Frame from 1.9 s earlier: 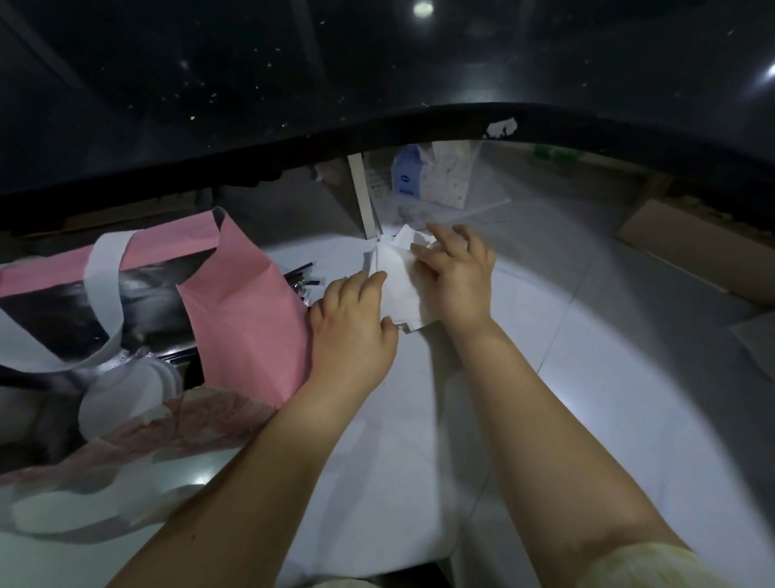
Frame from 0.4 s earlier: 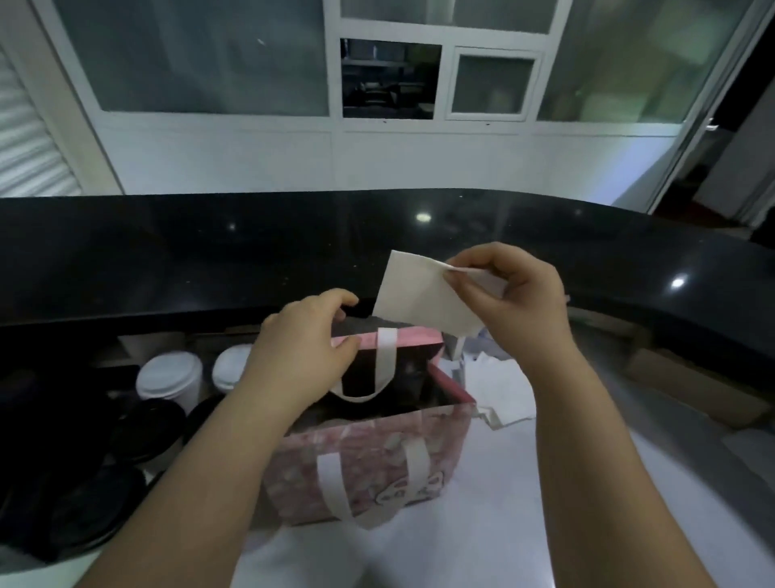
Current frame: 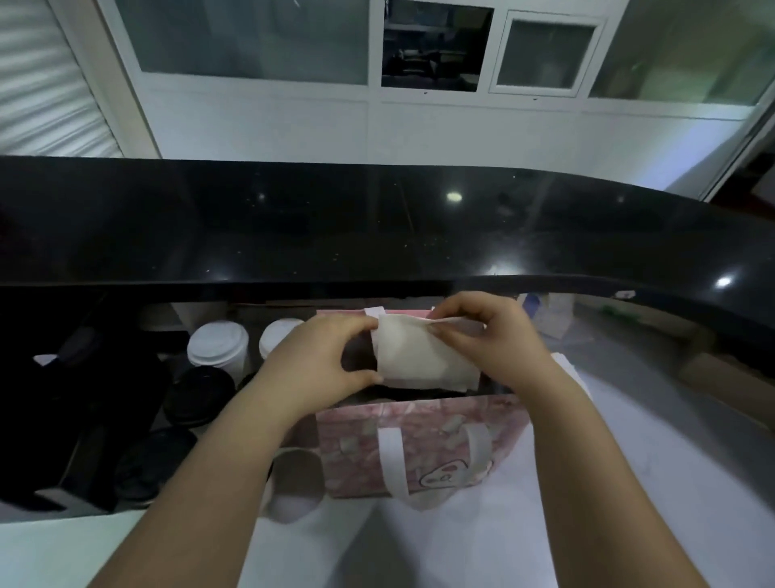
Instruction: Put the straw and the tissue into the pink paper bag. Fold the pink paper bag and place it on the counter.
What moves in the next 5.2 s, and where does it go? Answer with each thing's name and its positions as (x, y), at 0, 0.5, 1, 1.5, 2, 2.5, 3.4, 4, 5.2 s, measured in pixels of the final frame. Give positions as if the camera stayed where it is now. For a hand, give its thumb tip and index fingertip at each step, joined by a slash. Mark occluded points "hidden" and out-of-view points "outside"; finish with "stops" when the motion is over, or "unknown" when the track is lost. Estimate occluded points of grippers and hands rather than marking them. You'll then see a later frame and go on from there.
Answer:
white paper tissue: (424, 354) (408, 369) (427, 393) (427, 393) hidden hidden hidden hidden hidden
pink cat-print bag with white handles: (414, 422) (409, 425) (414, 424) (414, 424) (408, 435) (411, 468) (406, 465) (402, 461) (419, 471)
left hand: (382, 376)/(383, 317) (396, 416)/(390, 292) (400, 398)/(391, 293) (339, 441)/(316, 367) (333, 435)/(335, 420) (330, 450)/(335, 439) (333, 451)/(327, 433) (331, 430)/(317, 410) (348, 425)/(321, 393)
right hand: (430, 325)/(427, 322) (424, 345)/(420, 339) (442, 348)/(435, 330) (526, 403)/(517, 364) (497, 413)/(479, 400) (504, 415)/(505, 428) (493, 424)/(501, 421) (468, 397)/(465, 386) (455, 384)/(419, 358)

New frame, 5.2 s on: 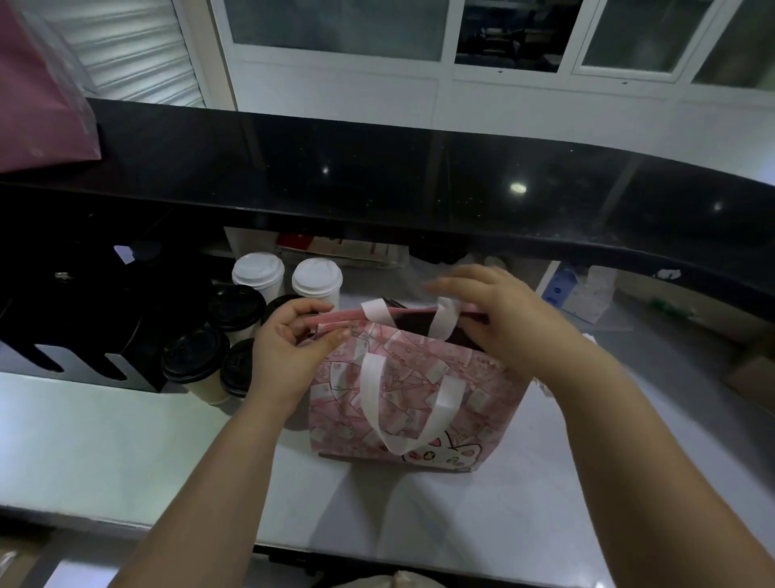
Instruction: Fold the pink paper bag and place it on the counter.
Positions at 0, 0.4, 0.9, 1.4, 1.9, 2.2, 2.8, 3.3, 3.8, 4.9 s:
left hand: (349, 334)/(330, 303) (343, 340)/(327, 308) (343, 339)/(330, 311) (337, 344)/(324, 311) (341, 342)/(327, 315) (338, 343)/(323, 314) (334, 344)/(321, 317) (315, 346)/(317, 317) (321, 319)/(328, 314) (332, 335)/(341, 317)
right hand: (455, 316)/(422, 283) (461, 244)/(455, 263) (533, 340)/(525, 323) (500, 337)/(513, 333) (500, 377)/(488, 333) (493, 373)/(493, 350) (487, 352)/(507, 331) (499, 353)/(500, 344) (510, 346)/(502, 337) (485, 334)/(482, 320)

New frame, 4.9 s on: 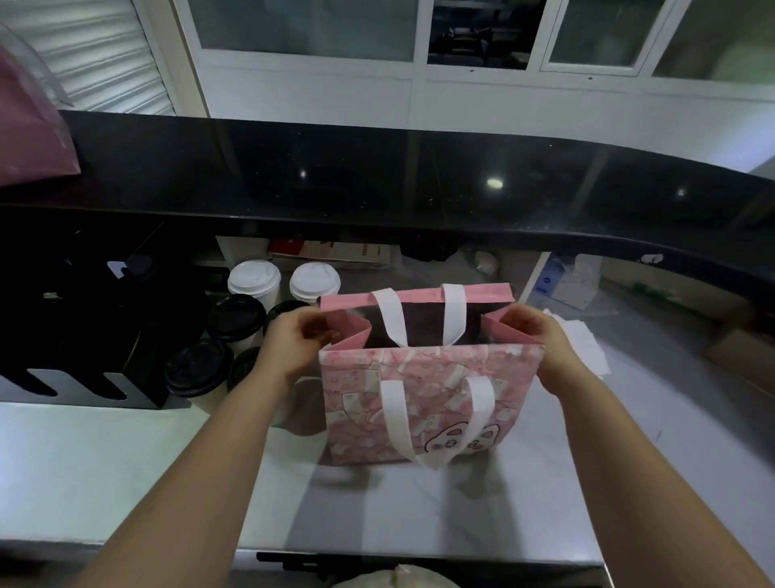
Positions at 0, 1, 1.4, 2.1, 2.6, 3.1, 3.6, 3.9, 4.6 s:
left hand: (338, 338)/(345, 319) (334, 316)/(347, 315) (338, 324)/(348, 323) (350, 320)/(353, 306) (350, 306)/(353, 297) (349, 384)/(349, 338) (353, 364)/(355, 347) (357, 349)/(360, 338) (365, 328)/(337, 325)
right hand: (487, 326)/(485, 313) (489, 325)/(484, 313) (488, 337)/(481, 323) (508, 311)/(502, 304) (514, 304)/(513, 297) (527, 384)/(505, 355) (522, 352)/(518, 348) (511, 334)/(515, 347) (514, 331)/(523, 328)

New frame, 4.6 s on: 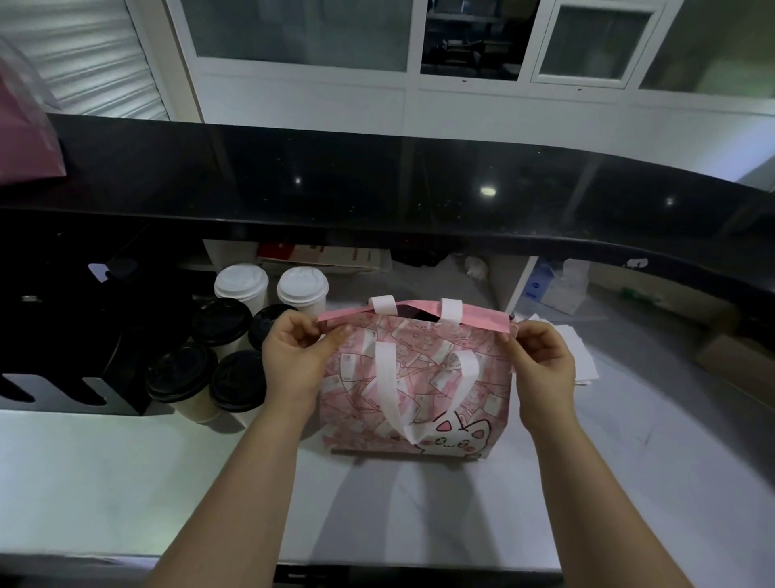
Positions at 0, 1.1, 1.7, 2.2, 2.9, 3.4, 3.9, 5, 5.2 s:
left hand: (350, 331)/(321, 328) (348, 333)/(346, 311) (351, 336)/(348, 316) (350, 339)/(346, 319) (349, 337)/(348, 318) (347, 336)/(346, 314) (344, 341)/(341, 321) (351, 329)/(350, 324) (349, 322)/(347, 321)
right hand: (499, 334)/(508, 331) (488, 325)/(481, 314) (479, 310)/(453, 297) (447, 258)/(439, 268) (513, 390)/(491, 346) (491, 337)/(498, 328) (497, 332)/(503, 312) (485, 334)/(484, 334) (495, 325)/(485, 326)

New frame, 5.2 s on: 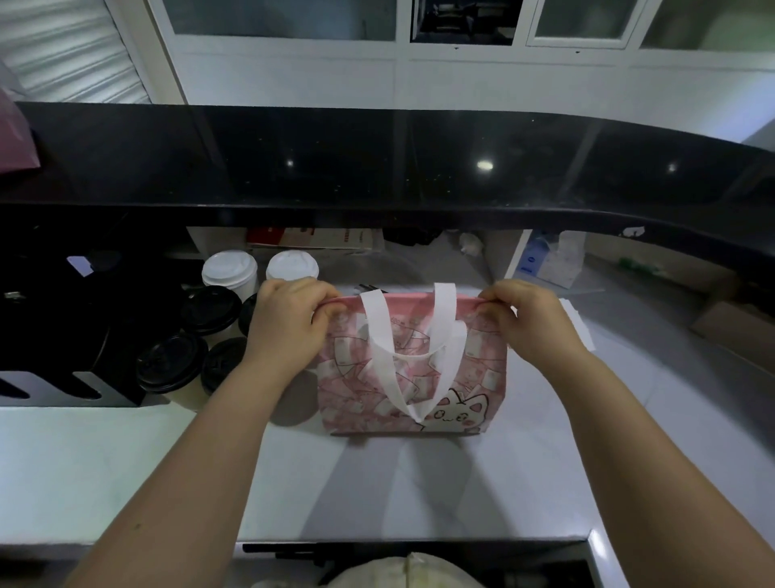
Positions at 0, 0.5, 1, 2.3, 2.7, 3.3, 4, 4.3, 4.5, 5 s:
pink cat-print bag with white handles: (412, 366) (415, 371) (413, 372) (425, 360) (438, 356) (433, 355) (445, 349) (515, 318) (720, 300) hidden
left hand: (337, 305)/(335, 304) (390, 311)/(413, 297) (362, 312)/(379, 306) (327, 309)/(324, 287) (355, 320)/(337, 298) (362, 407)/(360, 385) (353, 381)/(353, 372) (404, 323)/(406, 316) (523, 286)/(525, 276) unknown
right hand: (486, 302)/(477, 303) (444, 307)/(432, 298) (467, 312)/(455, 310) (519, 307)/(519, 289) (527, 301)/(529, 288) (503, 397)/(512, 370) (533, 417)/(538, 414) (636, 440)/(646, 430) outside unknown

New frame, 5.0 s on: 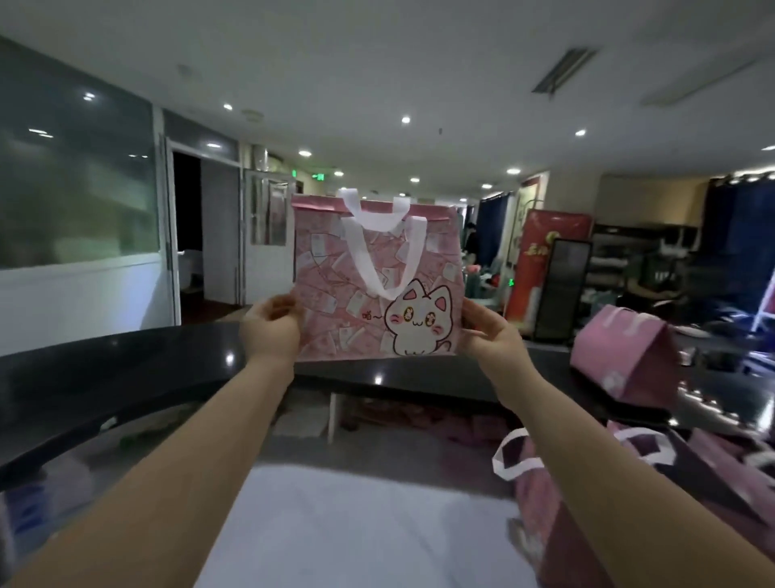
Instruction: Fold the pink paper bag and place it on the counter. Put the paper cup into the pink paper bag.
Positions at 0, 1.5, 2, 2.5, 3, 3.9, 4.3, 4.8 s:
pink cat-print bag with white handles: (378, 279) (707, 253) (764, 288) (725, 362) (723, 375) (693, 374) stops
left hand: (298, 304)/(299, 299) (685, 272)/(692, 267) outside (774, 380)/(771, 377) (721, 394)/(711, 377) (707, 383)/(696, 374) (674, 396)/(662, 384) (621, 462)/(606, 452)
right hand: (451, 337)/(452, 301) (681, 306)/(723, 267) (756, 340)/outside (758, 407)/(745, 370) (761, 404)/(752, 388) (743, 383)/(742, 365) (694, 402)/(681, 380) (614, 433)/(600, 420)

